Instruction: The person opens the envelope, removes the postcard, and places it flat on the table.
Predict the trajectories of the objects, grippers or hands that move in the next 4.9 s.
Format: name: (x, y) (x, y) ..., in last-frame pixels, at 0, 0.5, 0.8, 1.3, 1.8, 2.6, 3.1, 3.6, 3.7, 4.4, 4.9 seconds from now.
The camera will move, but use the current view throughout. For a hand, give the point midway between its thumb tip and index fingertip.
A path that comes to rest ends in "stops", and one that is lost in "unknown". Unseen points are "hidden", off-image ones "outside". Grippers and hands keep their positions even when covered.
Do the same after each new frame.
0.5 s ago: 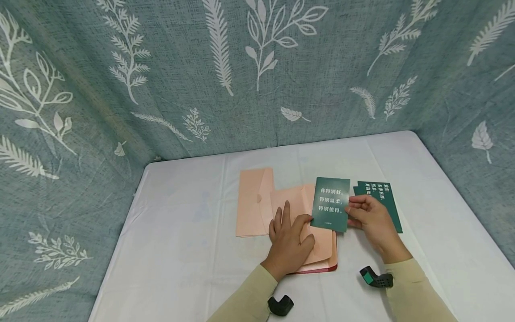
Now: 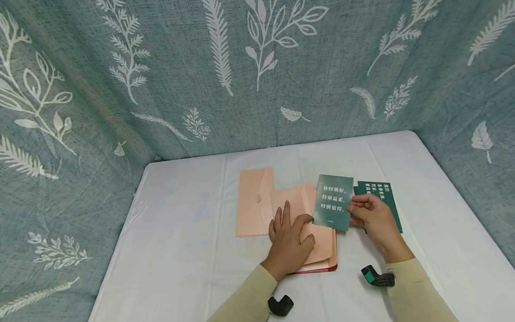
green postcard with white text: (333, 202) (337, 200) (341, 198) (349, 196) (360, 192) (382, 191) (390, 192) (393, 195) (393, 195) (385, 204) (380, 205)
right hand: (337, 201) (341, 200) (345, 198) (352, 196) (363, 193) (385, 193) (392, 195) (393, 197) (393, 197) (386, 203) (386, 201)

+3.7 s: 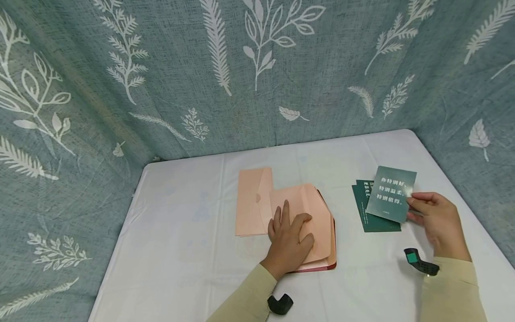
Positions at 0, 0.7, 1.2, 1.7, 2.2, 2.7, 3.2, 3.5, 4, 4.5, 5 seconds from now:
green postcard with white text: (391, 194) (383, 203) (378, 204) stops
right hand: (392, 196) (385, 201) (384, 200) (376, 193) (326, 205) (311, 214) (310, 218) unknown

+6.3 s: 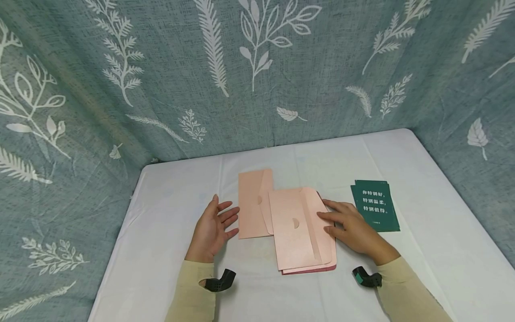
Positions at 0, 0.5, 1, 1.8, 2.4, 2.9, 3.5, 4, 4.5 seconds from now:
pink paper envelope: (257, 203) (258, 203) (264, 205) (266, 205) (265, 204) (254, 202) (242, 197) (237, 196) (248, 198)
left hand: (216, 198) (217, 198) (224, 200) (244, 203) (246, 205) (233, 205) (220, 203) (217, 203) (225, 206)

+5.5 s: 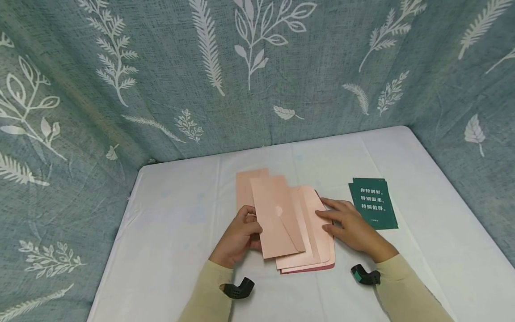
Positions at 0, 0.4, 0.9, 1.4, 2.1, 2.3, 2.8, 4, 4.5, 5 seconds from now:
pink paper envelope: (277, 216) (283, 221) (288, 223) stops
left hand: (251, 221) (256, 224) (257, 225) (257, 216) (279, 228) (279, 229) unknown
right hand: (308, 218) (308, 217) (308, 217) (308, 217) (308, 217) (308, 217) (305, 215) (285, 229) stops

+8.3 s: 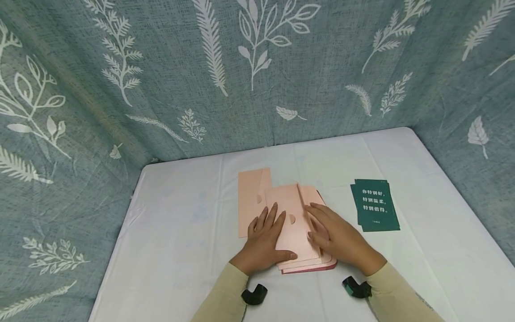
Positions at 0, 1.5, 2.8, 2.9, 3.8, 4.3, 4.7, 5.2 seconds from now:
right hand: (295, 218) (303, 214) (307, 216) (307, 216) (308, 216) stops

